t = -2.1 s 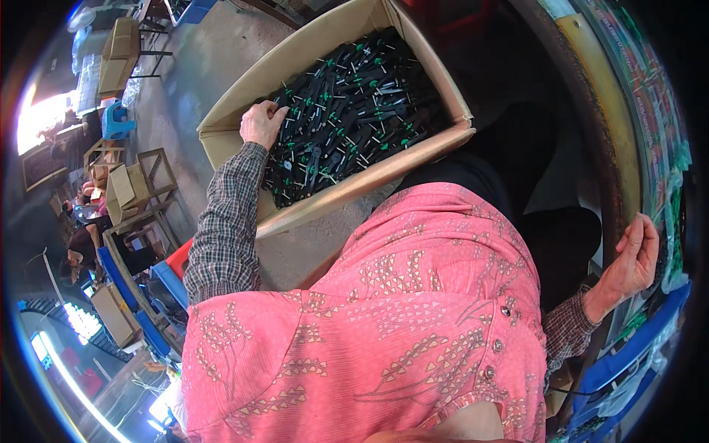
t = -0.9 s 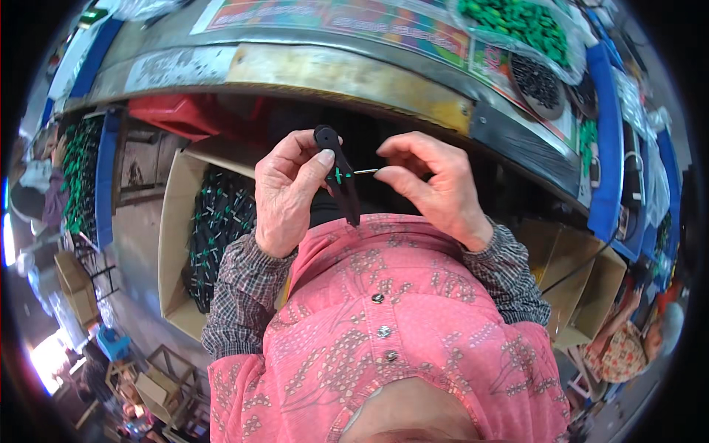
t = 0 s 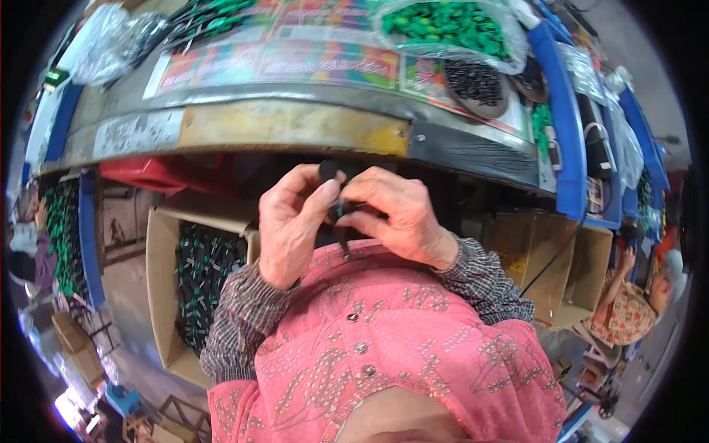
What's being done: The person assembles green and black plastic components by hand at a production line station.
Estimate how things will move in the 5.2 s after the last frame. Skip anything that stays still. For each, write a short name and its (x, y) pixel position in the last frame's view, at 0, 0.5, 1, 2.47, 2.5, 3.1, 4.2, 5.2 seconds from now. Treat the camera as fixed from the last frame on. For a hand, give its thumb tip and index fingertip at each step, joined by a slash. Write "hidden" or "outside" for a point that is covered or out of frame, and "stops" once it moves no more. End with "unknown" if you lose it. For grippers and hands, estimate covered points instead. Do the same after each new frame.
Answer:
black plastic lever assembly with metal cross pin: (336, 208) (347, 207) (354, 206) (371, 210) (369, 211) (363, 224) (361, 230) (344, 224)
small metal spring: hidden hidden hidden hidden hidden (384, 187) hidden (353, 170)
left hand: (330, 183)/(338, 175) (350, 179)/(353, 177) (360, 181)/(362, 177) (378, 189)/(382, 182) (378, 190)/(381, 182) (371, 202)/(372, 191) (362, 205)/(364, 203) (349, 190)/(355, 190)
right hand: (346, 220)/(344, 197) (423, 168)/(429, 149) (525, 96)/(530, 89) (516, 104)/(517, 96) (508, 109)/(509, 101) (392, 182)/(396, 176) (365, 187)/(370, 183) (359, 230)/(359, 203)

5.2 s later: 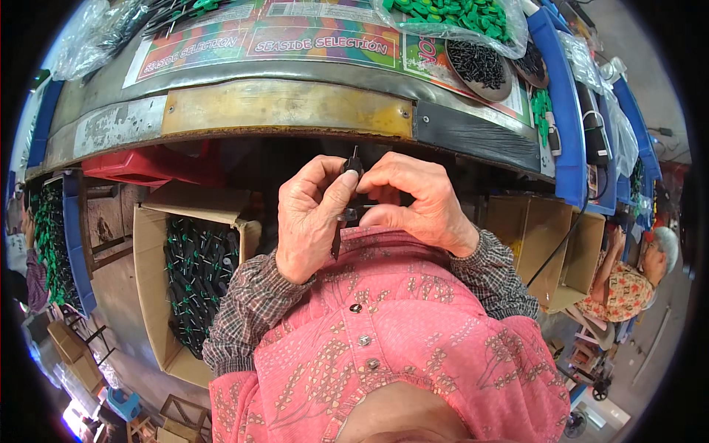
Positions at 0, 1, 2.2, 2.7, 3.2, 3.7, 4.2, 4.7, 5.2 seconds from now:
small metal spring: (356, 152) (352, 149) (353, 148) (353, 148) (351, 146) (350, 152) (353, 159) (357, 166) (360, 173)
left hand: (353, 174)/(358, 173) (342, 176)/(351, 167) (345, 178)/(352, 169) (343, 177)/(351, 166) (342, 176)/(349, 165) (345, 177)/(349, 170) (352, 190)/(358, 188) stops
right hand: (364, 217)/(364, 187) (357, 196)/(361, 189) (356, 197)/(358, 193) (355, 194)/(358, 194) (355, 192)/(357, 193) (352, 195)/(355, 193) (362, 163)/(352, 169) (363, 166)/(356, 175) (366, 177)/(364, 173)

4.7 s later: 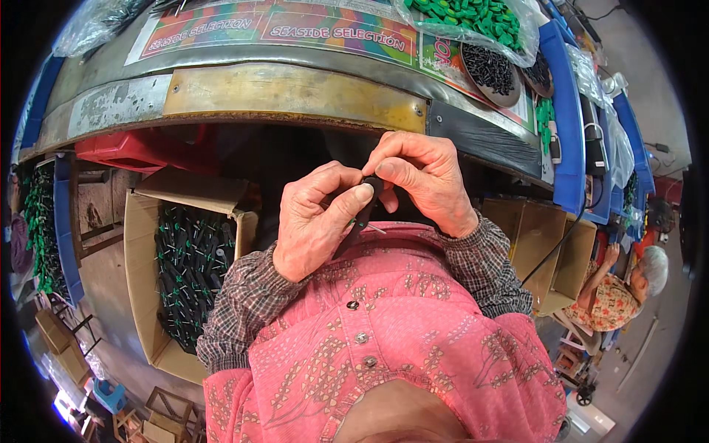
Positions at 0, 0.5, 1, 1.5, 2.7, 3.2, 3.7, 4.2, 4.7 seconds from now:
black plastic lever assembly with metal cross pin: (361, 218) (360, 214) (363, 206) (359, 186) (362, 187) (370, 199) stops
green plastic forked cap with threaded stem: hidden hidden hidden hidden (483, 40) (429, 136) (412, 147) (408, 155) (407, 160)
small metal spring: (369, 160) (372, 168) (369, 162) (376, 137) (377, 140) (389, 151) hidden hidden hidden
left hand: (365, 191)/(370, 189) (367, 186)/(367, 186) (367, 186)/(368, 182) (364, 164)/(365, 163) (366, 164)/(369, 163) (373, 178)/(375, 178) (381, 189)/(380, 184) (380, 193)/(378, 184) (377, 197)/(376, 185)
right hand: (378, 161)/(370, 170) (378, 172)/(375, 169) (377, 166)/(378, 163) (468, 56)/(469, 51) (496, 38)/(487, 32) (432, 128)/(435, 122) (422, 132)/(419, 128) (418, 136)/(407, 137) (417, 143)/(407, 144)

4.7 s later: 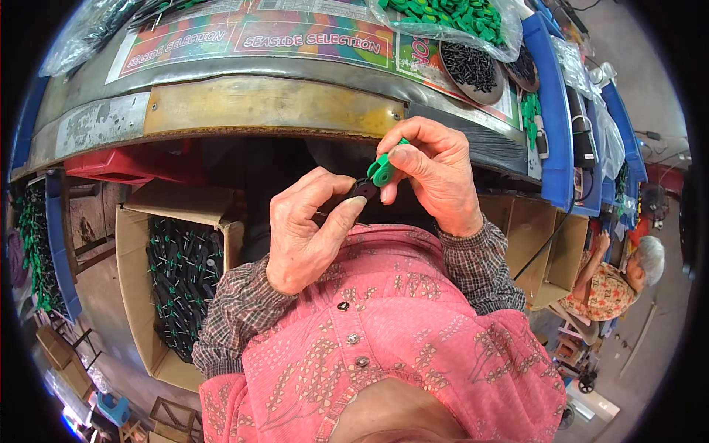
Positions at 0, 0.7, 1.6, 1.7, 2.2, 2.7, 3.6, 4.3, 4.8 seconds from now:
black plastic lever assembly with metal cross pin: (352, 206) (357, 211) (347, 211) (345, 211) (355, 228) (349, 229) (346, 214) (349, 206) (353, 198)
green plastic forked cap with threaded stem: (383, 167) (387, 175) (380, 188) (376, 187) (372, 185) (363, 185) (362, 168) (360, 160) (364, 151)
left hand: (356, 205)/(354, 193) (360, 211)/(357, 198) (359, 208)/(357, 195) (359, 208)/(356, 196) (362, 205)/(361, 206) (356, 201)/(355, 203) (355, 188)/(353, 183) (354, 181)/(352, 176) (357, 171)/(356, 168)
right hand: (393, 150)/(383, 150) (397, 155)/(388, 157) (387, 177)/(380, 171) (383, 178)/(376, 174) (371, 163)/(366, 167) (363, 163)/(360, 172) (452, 117)/(457, 102) (473, 108)/(483, 92) (479, 102)/(486, 98)

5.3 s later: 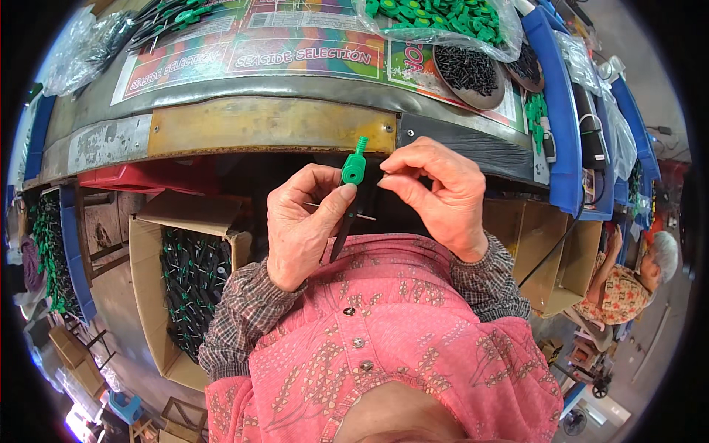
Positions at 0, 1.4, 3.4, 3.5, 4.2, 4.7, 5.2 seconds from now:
black plastic lever assembly with metal cross pin: (348, 215) (322, 213) (315, 213) (315, 214) (312, 213) (322, 224) (324, 193)
green plastic forked cap with threaded stem: (354, 166) (342, 169) (333, 169) (333, 169) (332, 169) (333, 170) (356, 155)
small black pin: (384, 175) (341, 188) hidden hidden hidden hidden hidden
left hand: (350, 188)/(349, 184) (338, 199)/(328, 184) (332, 197)/(322, 183) (331, 195)/(321, 182) (327, 193)/(319, 183) (332, 196)/(332, 191) (339, 201)/(321, 169)
right hand: (387, 184)/(392, 170) (339, 200)/(351, 187) (330, 189)/(347, 181) (329, 190)/(346, 182) (324, 179)/(340, 168) (329, 180)/(332, 174) (340, 169)/(348, 159)

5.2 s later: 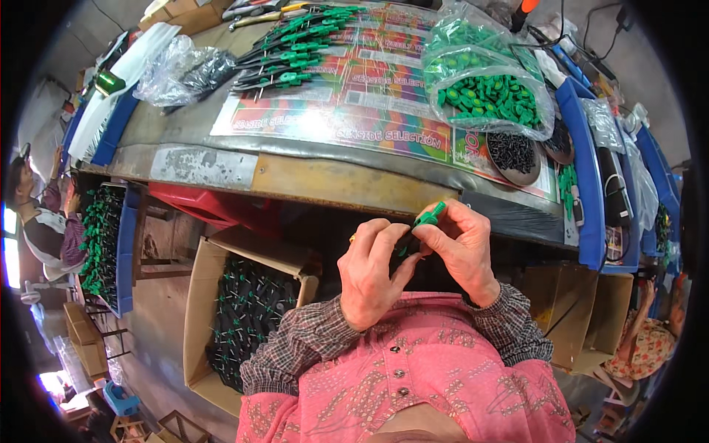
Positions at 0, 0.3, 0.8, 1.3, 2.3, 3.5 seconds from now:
black plastic lever assembly with metal cross pin: (403, 245) (400, 217) (315, 139) (262, 54) (265, 63) hidden
green plastic forked cap with threaded stem: (428, 219) (426, 199) (341, 122) (286, 49) (285, 59) hidden
left hand: (409, 254)/(402, 227) (398, 228)/(399, 198) (321, 146)/(321, 120) (266, 62)/(265, 46) (265, 88)/(266, 72) (231, 327)/(223, 325)
right hand: (416, 229)/(421, 222) (413, 208)/(417, 198) (407, 188)/(408, 178) (404, 196)/(403, 186) (405, 197)/(405, 189) (419, 166)/(417, 158)

